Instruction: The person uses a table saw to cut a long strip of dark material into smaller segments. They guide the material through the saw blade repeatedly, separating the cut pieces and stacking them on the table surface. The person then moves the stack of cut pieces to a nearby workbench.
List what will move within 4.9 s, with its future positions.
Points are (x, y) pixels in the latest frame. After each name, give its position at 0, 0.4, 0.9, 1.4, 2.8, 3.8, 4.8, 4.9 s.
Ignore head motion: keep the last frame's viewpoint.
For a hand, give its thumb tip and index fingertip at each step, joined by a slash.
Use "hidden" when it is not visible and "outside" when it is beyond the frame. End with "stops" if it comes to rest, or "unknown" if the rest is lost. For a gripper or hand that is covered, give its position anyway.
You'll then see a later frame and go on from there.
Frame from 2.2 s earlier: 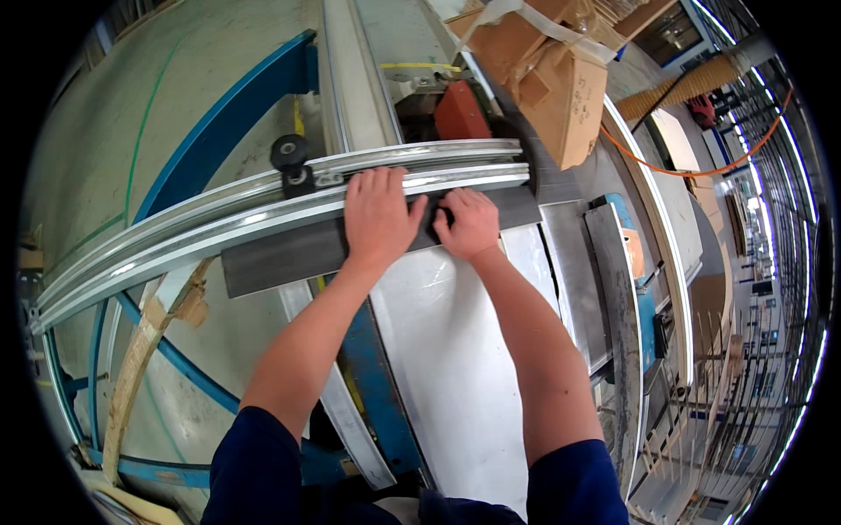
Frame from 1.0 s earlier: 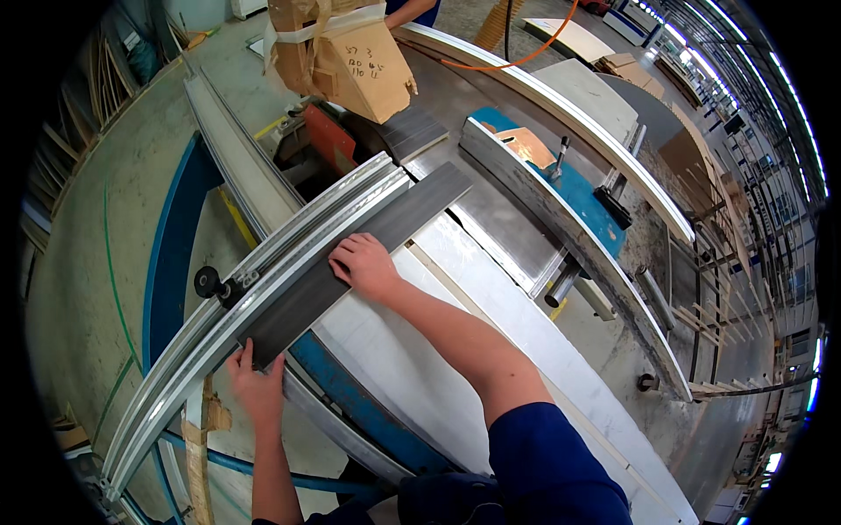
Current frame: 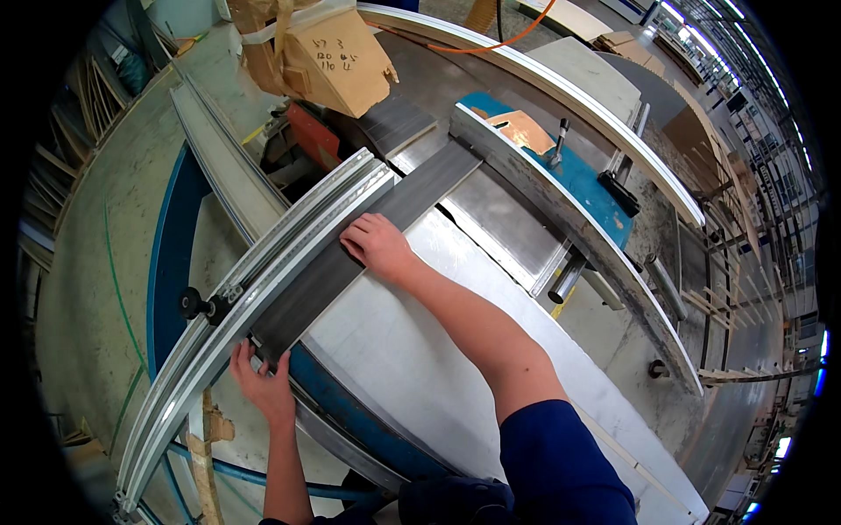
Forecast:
dark narrow wood strip: (360, 236) (362, 234) (362, 229) (364, 221) (303, 221) (338, 256) (396, 207) (397, 205)
dark narrow wood strip: (374, 251) (377, 248) (376, 243) (378, 235) (315, 236) (353, 272) (409, 221) (410, 218)
white sliding saw table with aluminium fence: (410, 354) (410, 354) (408, 349) (402, 342) (374, 315) (418, 357) (430, 352) (430, 352)
left hand: (283, 356)/(245, 338) (290, 349)/(254, 334) (275, 289)/(249, 269) (280, 232)/(258, 230) (257, 198)/(241, 197) (302, 345)/(271, 324) (348, 290)/(314, 266) (349, 289)/(316, 265)
right hand: (344, 242)/(347, 238) (343, 244)/(349, 241) (343, 250)/(352, 245) (335, 244)/(344, 240) (314, 206)/(316, 203) (343, 255)/(348, 250) (352, 240)/(356, 235) (350, 240)/(357, 236)

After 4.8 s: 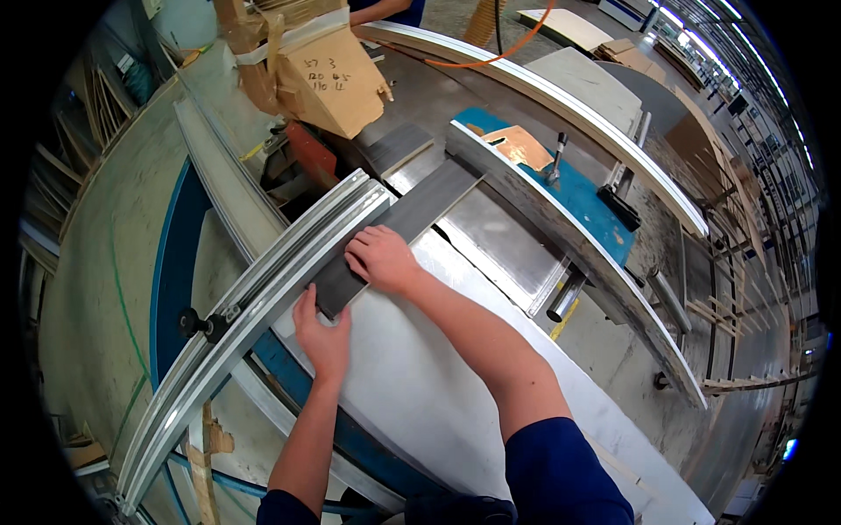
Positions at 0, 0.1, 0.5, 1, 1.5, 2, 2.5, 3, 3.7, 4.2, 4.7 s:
dark narrow wood strip: (392, 227) (392, 225) (389, 224) (391, 221) (373, 208) (336, 200) (306, 224) (338, 243) (369, 248) (370, 243) (403, 212)
dark narrow wood strip: (405, 240) (405, 238) (402, 237) (403, 236) (385, 220) (347, 211) (314, 238) (349, 259) (384, 263) (387, 272) (399, 404)
white sliding saw table with aluminium fence: (427, 371) (427, 371) (411, 370) (402, 366) (386, 348) (364, 324) (360, 322) (387, 356) (421, 374) stops
left hand: (344, 309)/(311, 285) (345, 309)/(312, 285) (288, 252)/(269, 241) (283, 234)/(263, 238) (271, 220)/(255, 224) (257, 202)/(246, 210) (258, 196)/(248, 203) (285, 231)/(269, 222) (323, 310)/(322, 293) (320, 303)/(322, 288) (359, 262)/(356, 251)
right hand: (347, 260)/(352, 255) (346, 260)/(353, 256) (350, 259)/(358, 255) (340, 258)/(348, 253) (327, 243)/(335, 238) (312, 223)/(319, 218) (314, 216)/(318, 210) (342, 244)/(344, 237) (363, 293)/(352, 274) (369, 312)/(364, 277) (359, 349)/(362, 323)

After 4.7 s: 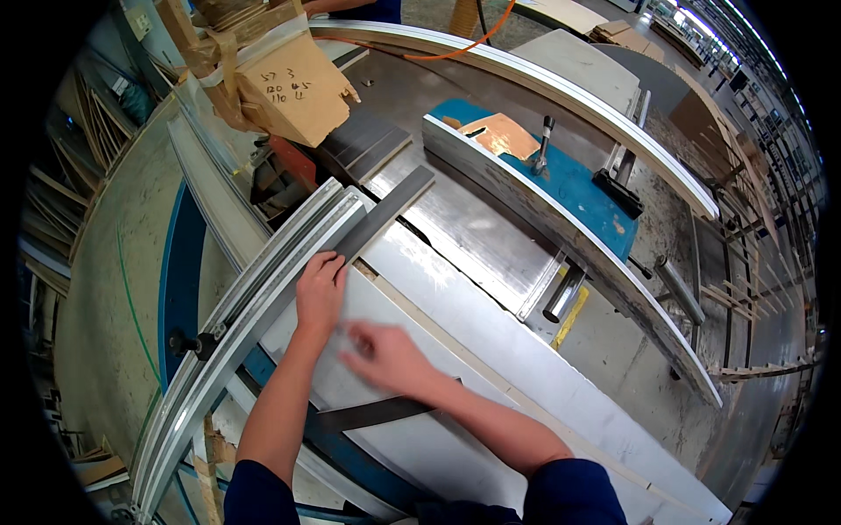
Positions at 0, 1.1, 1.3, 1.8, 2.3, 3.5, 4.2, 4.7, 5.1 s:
dark narrow wood strip: (385, 214) (401, 198) (399, 195) (403, 193) (401, 196) (375, 179) (336, 199) (339, 218) (356, 318)
white sliding saw table with aluminium fence: (427, 387) (427, 387) (427, 387) (427, 387) (408, 367) (385, 337) (369, 319) (374, 334) (374, 334)
left hand: (343, 269)/(339, 257) (353, 252)/(345, 236) (348, 253)/(340, 238) (344, 255)/(339, 237) (356, 252)/(347, 235) (335, 235)/(328, 218) (325, 226)/(317, 210) (323, 247)/(320, 231) (328, 368)/(328, 347)
right hand: (341, 359)/(346, 332) (359, 271)/(367, 241) (349, 270)/(360, 243) (348, 267)/(360, 240) (355, 272)/(364, 246) (332, 248)/(347, 229) (319, 238)/(337, 222) (364, 233)/(362, 244) (397, 241)/(401, 259)

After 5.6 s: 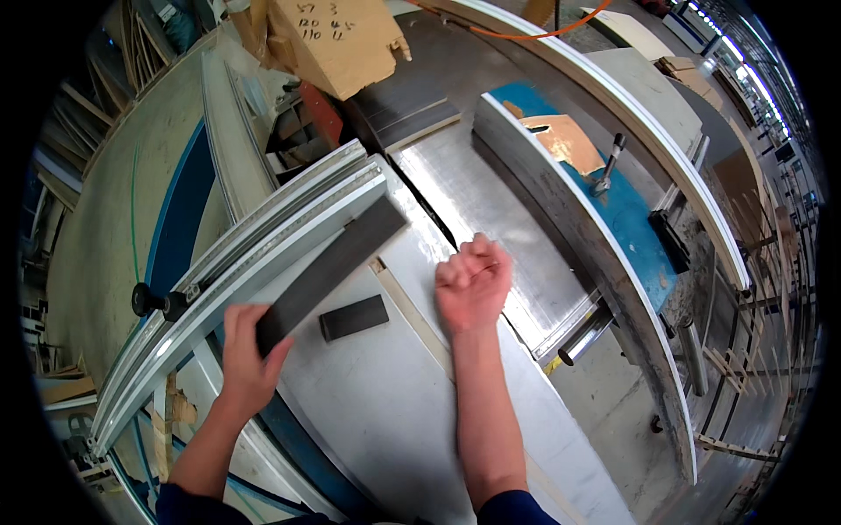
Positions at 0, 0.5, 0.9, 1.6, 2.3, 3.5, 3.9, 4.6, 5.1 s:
dark narrow wood strip: (331, 272) (389, 210) (402, 194) (419, 183) (416, 180) (414, 177) (410, 179) (410, 170) (408, 169)
white sliding saw table with aluminium fence: (397, 383) (393, 381) (392, 384) (385, 378) (385, 378) (385, 378) (385, 378) (380, 368) (380, 362)
left hand: (289, 343)/(272, 310) (333, 266)/(339, 233) (340, 256)/(346, 229) (366, 234)/(361, 211) (364, 230)/(357, 206) (359, 227)/(354, 205) (358, 224)/(351, 204) (357, 218)/(351, 199) (354, 215)/(349, 195)
right hand: (481, 241)/(471, 255) (376, 251)/(389, 225) (371, 250)/(385, 222) (375, 245)/(391, 217) (367, 241)/(389, 215) (357, 241)/(381, 217) (353, 244)/(374, 218) (352, 235)/(371, 213) (349, 230)/(370, 210)

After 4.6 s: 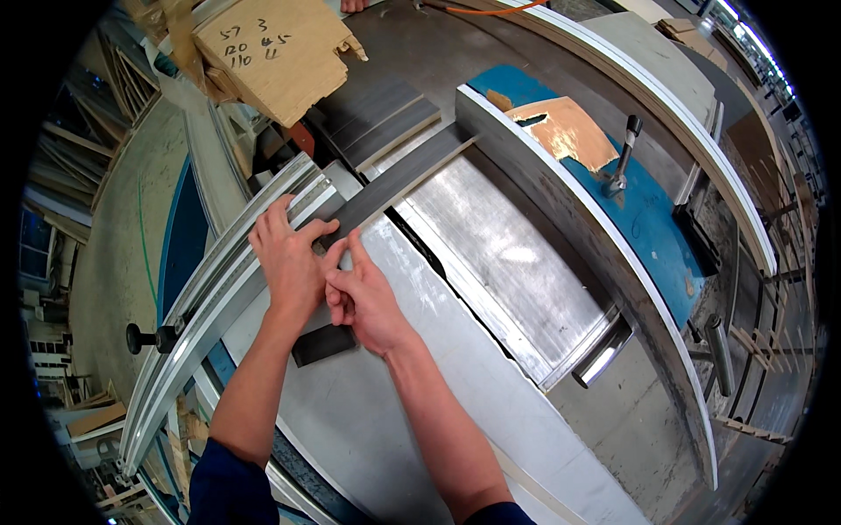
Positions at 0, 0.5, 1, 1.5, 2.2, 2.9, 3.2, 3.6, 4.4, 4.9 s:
dark narrow wood strip: (323, 344) (323, 344) (323, 344) (323, 344) (323, 344) (323, 344) (331, 309) (367, 430) outside outside
dark narrow wood strip: (394, 181) (391, 179) (388, 177) (378, 165) (322, 183) (286, 230) (300, 305) (358, 504) outside outside
white sliding saw table with aluminium fence: (378, 402) (376, 398) (377, 397) (367, 389) (357, 375) (397, 371) (420, 369) (451, 374) (558, 450) (558, 450)
right hand: (328, 271)/(355, 235) (323, 265)/(353, 232) (323, 263)/(351, 231) (314, 252)/(345, 222) (303, 235)/(334, 209) (444, 432)/(445, 406) (478, 484)/(483, 463) (468, 467)/(479, 441) outside outside

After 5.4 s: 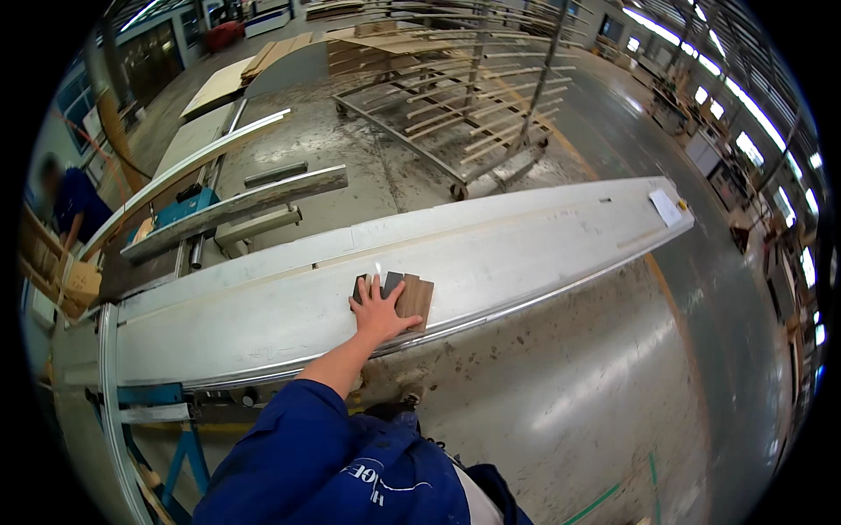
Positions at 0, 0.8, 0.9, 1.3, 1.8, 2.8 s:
dark narrow wood strip: (361, 289) (482, 215) (501, 211) (568, 210) (628, 199) (670, 197)
dark narrow wood strip: (364, 285) (497, 207) (518, 205) (583, 208) (636, 198) (669, 195)
stack of brown and dark wood pieces: (410, 298) (508, 236) (519, 230) (567, 220) (620, 210) (666, 195)
left hand: (418, 320)/(399, 282) (498, 265)/(488, 235) (505, 256)/(495, 227) (548, 236)/(535, 213) (601, 227)/(589, 207) (666, 212)/(664, 199)
right hand: (511, 477)/(507, 476) (546, 456)/(542, 456) (537, 454)/(534, 454) (574, 439)/(569, 440) (663, 341)/(660, 342) (702, 298)/(700, 300)

